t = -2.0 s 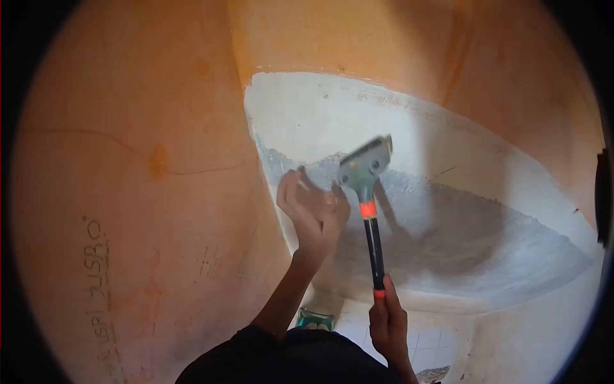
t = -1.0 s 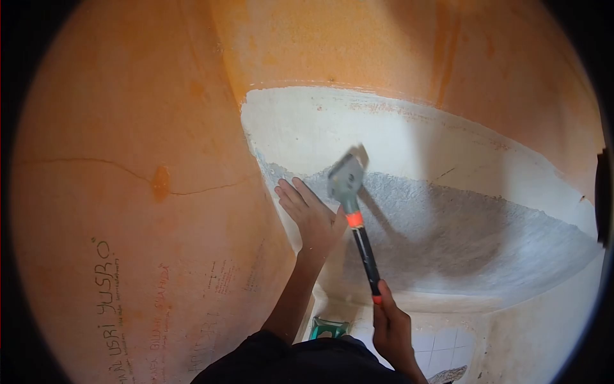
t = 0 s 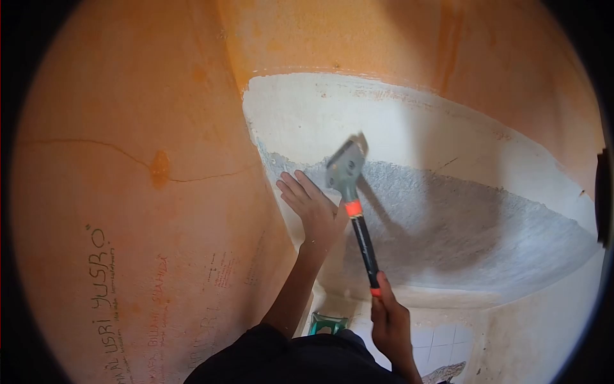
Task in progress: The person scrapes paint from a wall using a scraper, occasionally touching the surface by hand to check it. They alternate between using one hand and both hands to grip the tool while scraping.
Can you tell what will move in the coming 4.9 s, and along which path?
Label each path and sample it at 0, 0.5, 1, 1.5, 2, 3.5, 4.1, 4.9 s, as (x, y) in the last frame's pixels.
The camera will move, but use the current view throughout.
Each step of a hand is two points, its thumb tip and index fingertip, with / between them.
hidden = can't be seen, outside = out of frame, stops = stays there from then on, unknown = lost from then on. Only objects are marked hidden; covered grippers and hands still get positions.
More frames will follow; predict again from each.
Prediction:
metal paint scraper with black and orange handle: (358, 225) (348, 224) (346, 228) (347, 228) (347, 226) (341, 224) (332, 219) (326, 223)
left hand: (346, 196)/(295, 175) (338, 194)/(295, 176) (327, 197)/(295, 175) (320, 211)/(296, 186) (315, 194)/(348, 205) (312, 189)/(340, 208) (300, 183)/(330, 204) (297, 188)/(327, 208)
right hand: (376, 305)/(380, 278) (364, 300)/(368, 274) (364, 304)/(368, 279) (362, 302)/(367, 275) (363, 300)/(369, 274) (353, 311)/(365, 283) (347, 304)/(359, 276) (342, 310)/(353, 281)

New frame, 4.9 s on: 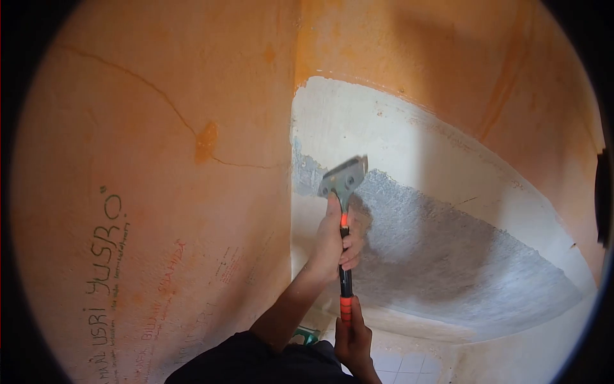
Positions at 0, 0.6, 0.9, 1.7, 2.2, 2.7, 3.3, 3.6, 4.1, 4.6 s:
metal paint scraper with black and orange handle: (344, 235) (344, 234) (341, 228) (337, 230) (334, 225) (326, 221) (321, 221) stops
left hand: (326, 196)/(351, 222) (327, 193)/(350, 221) (320, 184)/(346, 212) (319, 188)/(344, 216) (314, 184)/(340, 211) (307, 180)/(333, 206) (301, 180)/(329, 208) (302, 179)/(327, 205) (299, 176)/(330, 203) (303, 179)/(328, 208)
right hand: (340, 323)/(356, 296) (338, 323)/(354, 296) (339, 321)/(356, 291) (323, 324)/(342, 296) (325, 321)/(344, 291) (318, 318)/(336, 287) (314, 317)/(330, 288) (313, 319)/(331, 288) (316, 316)/(333, 285) (316, 310)/(333, 281)

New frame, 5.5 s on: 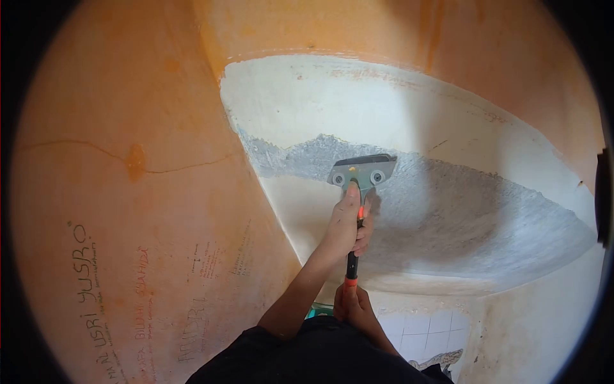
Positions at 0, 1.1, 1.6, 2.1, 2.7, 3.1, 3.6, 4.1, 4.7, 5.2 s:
metal paint scraper with black and orange handle: (359, 228) (361, 207) (359, 196) (359, 196) (360, 197) (354, 197) (357, 203) (353, 208) (346, 205) (338, 211)
left hand: (348, 183)/(367, 213) (323, 167)/(363, 188) (320, 159)/(358, 174) (322, 160)/(361, 172) (315, 162)/(352, 177) (317, 163)/(355, 174) (317, 168)/(355, 180) (313, 172)/(350, 188) (309, 168)/(349, 186) (301, 172)/(340, 195)
right hand: (351, 286)/(340, 301) (385, 288)/(387, 294) (410, 292)/(411, 257) (407, 297)/(406, 254) (413, 299)/(410, 255) (405, 299)/(400, 254) (402, 294)/(401, 255) (393, 301)/(394, 262) (378, 297)/(380, 258) (360, 293)/(366, 258)

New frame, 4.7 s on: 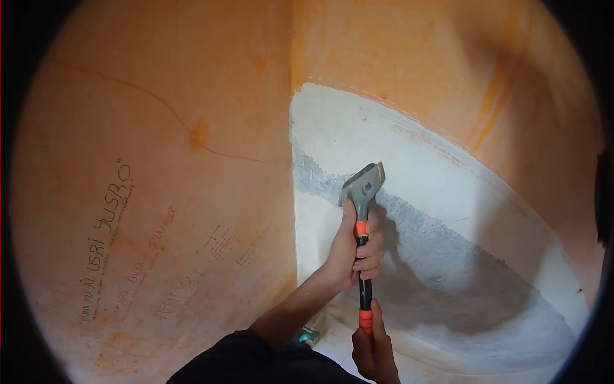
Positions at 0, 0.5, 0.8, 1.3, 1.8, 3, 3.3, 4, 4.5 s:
metal paint scraper with black and orange handle: (363, 244) (353, 246) (350, 250) (340, 243) (337, 236) (331, 244) (343, 242) (338, 232) (333, 235)
left hand: (344, 200)/(372, 229) (336, 201)/(361, 233) (338, 207)/(362, 237) (328, 200)/(352, 231) (320, 192)/(346, 221) (310, 203)/(328, 216) (325, 201)/(344, 218) (316, 193)/(336, 209) (318, 196)/(337, 212)
right hand: (357, 333)/(373, 300) (343, 325)/(360, 295) (336, 323)/(351, 297) (328, 318)/(341, 291) (330, 316)/(343, 287) (347, 322)/(361, 305) (361, 343)/(376, 308) (385, 337)/(385, 301) (370, 340)/(375, 303)

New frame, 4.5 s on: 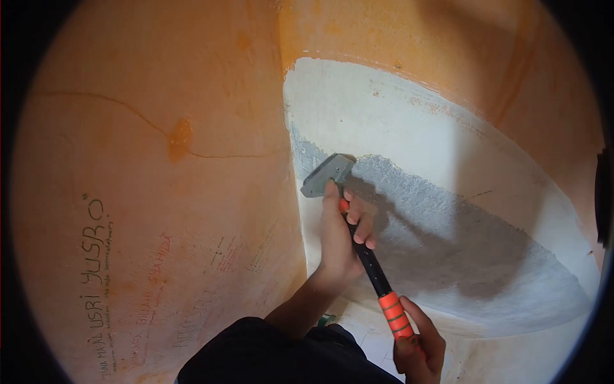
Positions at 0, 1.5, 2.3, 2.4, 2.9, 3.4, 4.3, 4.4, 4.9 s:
metal paint scraper with black and orange handle: (354, 229) (348, 232) (345, 230) (343, 229) (342, 226) stops
left hand: (328, 186)/(351, 201) (323, 186)/(344, 201) (322, 187)/(344, 200) (322, 187)/(344, 199) (316, 181)/(340, 197) (311, 178)/(335, 193) (318, 181)/(340, 195) (313, 176)/(335, 188) (315, 178)/(337, 190)
right hand: (414, 338)/(410, 295) (392, 342)/(390, 298) (381, 326)/(382, 291) (380, 326)/(379, 291) (385, 328)/(384, 290) (388, 323)/(387, 286) (390, 333)/(388, 289) (392, 331)/(389, 288) (396, 328)/(390, 286)

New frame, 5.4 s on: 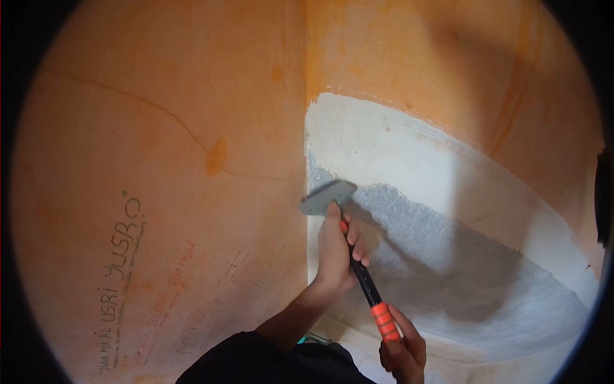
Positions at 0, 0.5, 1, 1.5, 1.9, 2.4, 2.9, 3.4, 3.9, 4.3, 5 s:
metal paint scraper with black and orange handle: (352, 249) (367, 248) (351, 247) (343, 241) (343, 244) (345, 242) (341, 239) (335, 231) (334, 230) (328, 225) (328, 227)
left hand: (331, 205)/(350, 219) (369, 225)/(357, 210) (359, 229)/(366, 219) (347, 220)/(359, 215) (345, 224)/(360, 222) (346, 216)/(360, 217) (340, 212)/(351, 219) (339, 207)/(346, 217) (335, 203)/(344, 217) (330, 197)/(341, 210) (330, 197)/(340, 214)
right hand: (398, 339)/(392, 308) (374, 312)/(351, 308) (353, 305)/(333, 319) (343, 306)/(327, 320) (345, 307)/(328, 324) (352, 309)/(333, 327) (347, 307)/(331, 328) (343, 304)/(330, 322) (341, 304)/(324, 322) (332, 300)/(318, 318) (328, 301)/(317, 317)

